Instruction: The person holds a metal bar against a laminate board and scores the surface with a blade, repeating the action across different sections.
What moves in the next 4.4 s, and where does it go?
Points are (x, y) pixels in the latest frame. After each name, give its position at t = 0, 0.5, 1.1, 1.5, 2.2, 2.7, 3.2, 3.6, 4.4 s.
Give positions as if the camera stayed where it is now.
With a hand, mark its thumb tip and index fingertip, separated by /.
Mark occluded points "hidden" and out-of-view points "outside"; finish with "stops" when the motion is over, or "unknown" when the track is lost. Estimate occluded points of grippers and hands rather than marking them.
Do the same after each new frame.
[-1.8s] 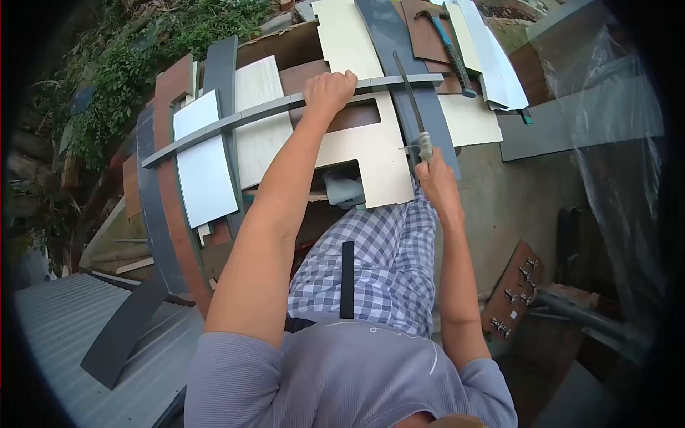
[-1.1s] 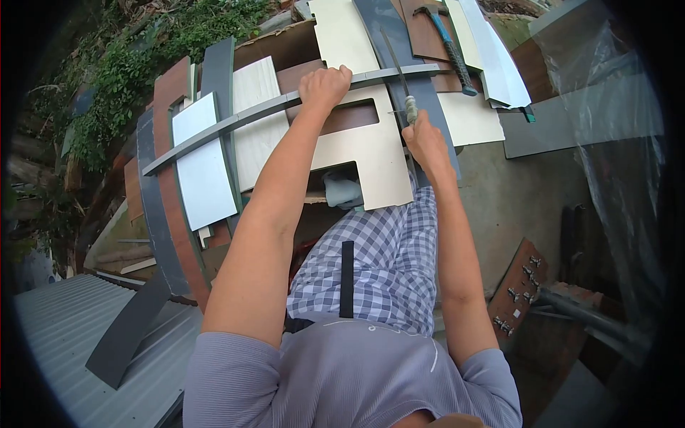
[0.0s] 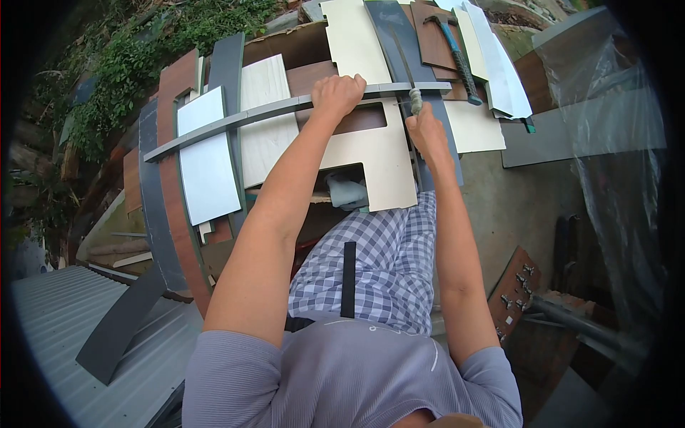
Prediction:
hand saw with narrow blade and wrapped handle: (412, 81) (421, 127) (413, 83) (420, 122) (412, 81) (422, 126) (412, 83) (422, 135) (419, 112)
right hand: (416, 118)/(424, 116) (422, 177)/(430, 171) (412, 124)/(421, 119) (421, 172)/(429, 167) (412, 120)/(422, 116) (423, 178)/(431, 171) (414, 121)/(422, 119) (423, 188)/(431, 182) (419, 159)/(427, 155)

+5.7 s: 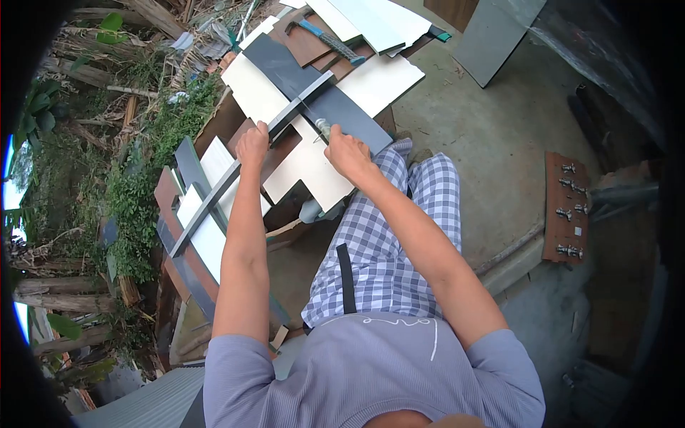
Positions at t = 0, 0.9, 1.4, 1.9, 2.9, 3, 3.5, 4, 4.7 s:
right hand: (330, 143)/(338, 136) (328, 150)/(338, 136) (331, 156)/(340, 140) (331, 149)/(320, 122) (347, 166)/(334, 137) (343, 161)/(328, 131) (348, 167)/(334, 136) (349, 161)/(333, 131) (346, 159)/(333, 130)

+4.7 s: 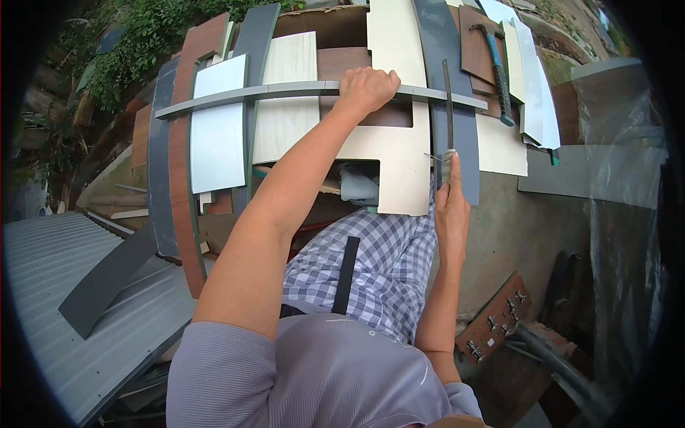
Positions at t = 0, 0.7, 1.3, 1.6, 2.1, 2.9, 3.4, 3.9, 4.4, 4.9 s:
hand saw with narrow blade and wrapped handle: (449, 127) (450, 130) (450, 140) (448, 91) (452, 131) (453, 105) (452, 146) (452, 104) (452, 99) (452, 144)
right hand: (446, 186)/(459, 156) (446, 188)/(459, 156) (446, 198)/(459, 167) (448, 142)/(458, 111) (449, 188)/(463, 157) (449, 159)/(460, 129) (446, 203)/(460, 174) (449, 155)/(459, 127) (451, 147)/(459, 119) (447, 202)/(461, 173)

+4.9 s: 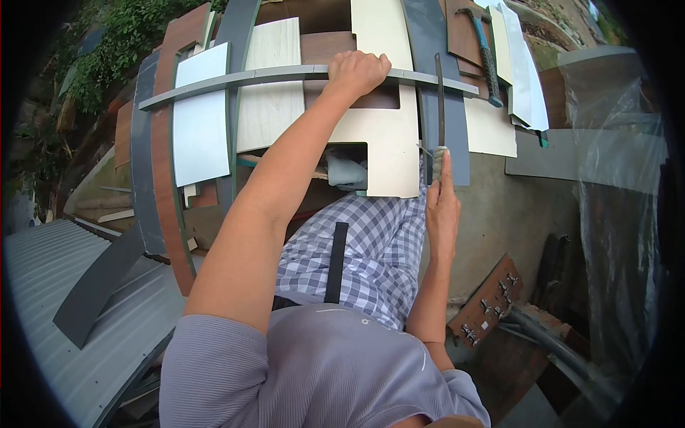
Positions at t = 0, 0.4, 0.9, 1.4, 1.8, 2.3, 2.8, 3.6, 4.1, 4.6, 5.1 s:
hand saw with narrow blade and wrapped handle: (441, 124) (440, 74) (440, 84) (442, 133) (439, 68) (442, 115) (443, 138) (444, 116) (444, 109) (444, 137) (442, 82)
right hand: (437, 183)/(451, 152) (441, 123)/(449, 92) (442, 135)/(451, 104) (438, 193)/(451, 164) (440, 114)/(447, 86) (438, 173)/(451, 142) (436, 199)/(449, 169) (441, 175)/(453, 144) (445, 165)/(455, 134) (438, 198)/(452, 167) (445, 132)/(451, 102)

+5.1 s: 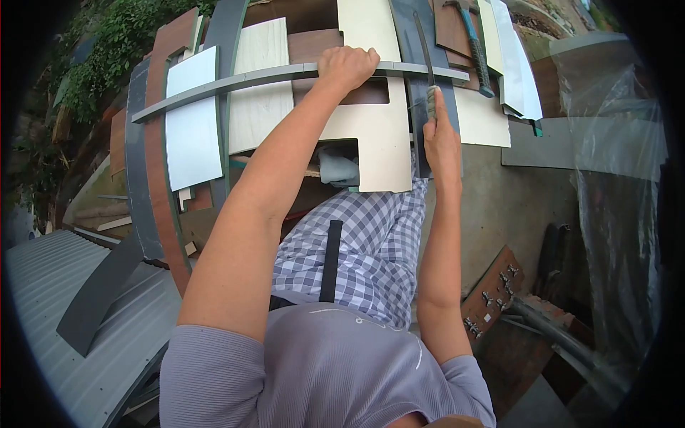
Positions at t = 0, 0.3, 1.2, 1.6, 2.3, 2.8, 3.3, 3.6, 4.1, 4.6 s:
hand saw with narrow blade and wrapped handle: (430, 74) (432, 99) (436, 130) (431, 86) (433, 94) (432, 83) (434, 108) (433, 96) (432, 80) (435, 108)
right hand: (435, 124)/(440, 93) (432, 155)/(442, 124) (433, 192)/(446, 160) (434, 139)/(443, 109) (433, 149)/(443, 118) (433, 133)/(443, 102) (435, 164)/(446, 132) (433, 151)/(443, 120) (433, 128)/(442, 97) (434, 165)/(444, 134)

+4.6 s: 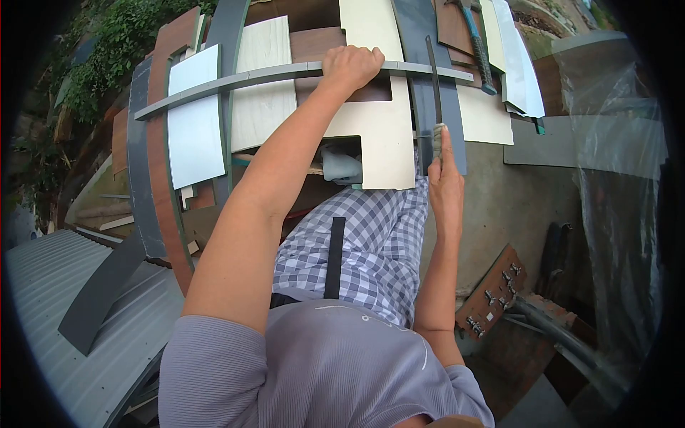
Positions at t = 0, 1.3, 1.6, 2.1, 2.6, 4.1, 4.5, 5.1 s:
hand saw with narrow blade and wrapped handle: (438, 105) (440, 116) (436, 86) (436, 80) (439, 106) (435, 76) (440, 119) (439, 119)
right hand: (437, 162)/(447, 131) (440, 174)/(451, 144) (438, 139)/(446, 109) (438, 130)/(446, 101) (438, 162)/(449, 131) (437, 123)/(445, 94) (437, 178)/(448, 147) (437, 177)/(449, 146)

